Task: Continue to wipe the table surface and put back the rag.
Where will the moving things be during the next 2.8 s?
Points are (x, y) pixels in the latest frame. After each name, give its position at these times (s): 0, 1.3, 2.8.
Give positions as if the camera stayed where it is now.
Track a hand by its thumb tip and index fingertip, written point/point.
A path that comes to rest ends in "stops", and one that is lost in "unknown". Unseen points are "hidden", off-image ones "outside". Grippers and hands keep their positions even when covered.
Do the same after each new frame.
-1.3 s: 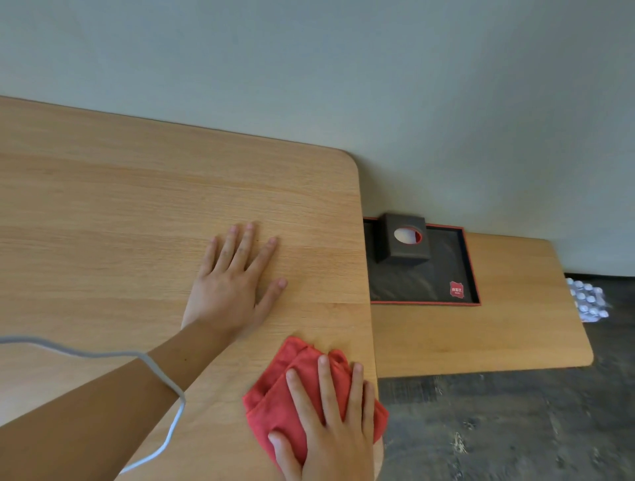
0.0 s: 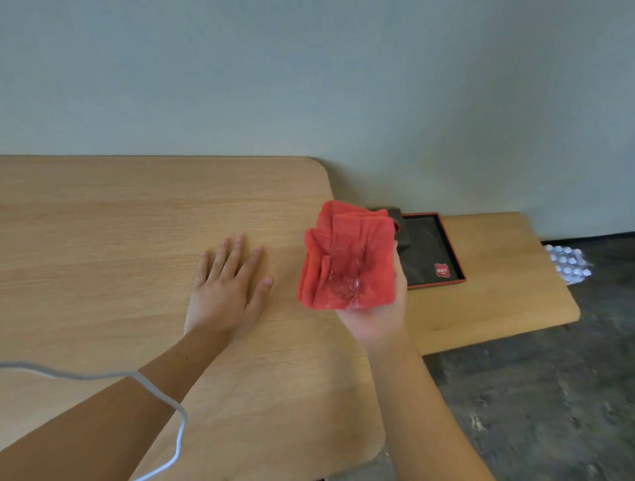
red folded rag: (349, 257) outside (423, 230)
left hand: (266, 276)/(257, 248) outside (428, 252)/(426, 232)
right hand: (382, 240)/(343, 227) outside (430, 250)/(429, 232)

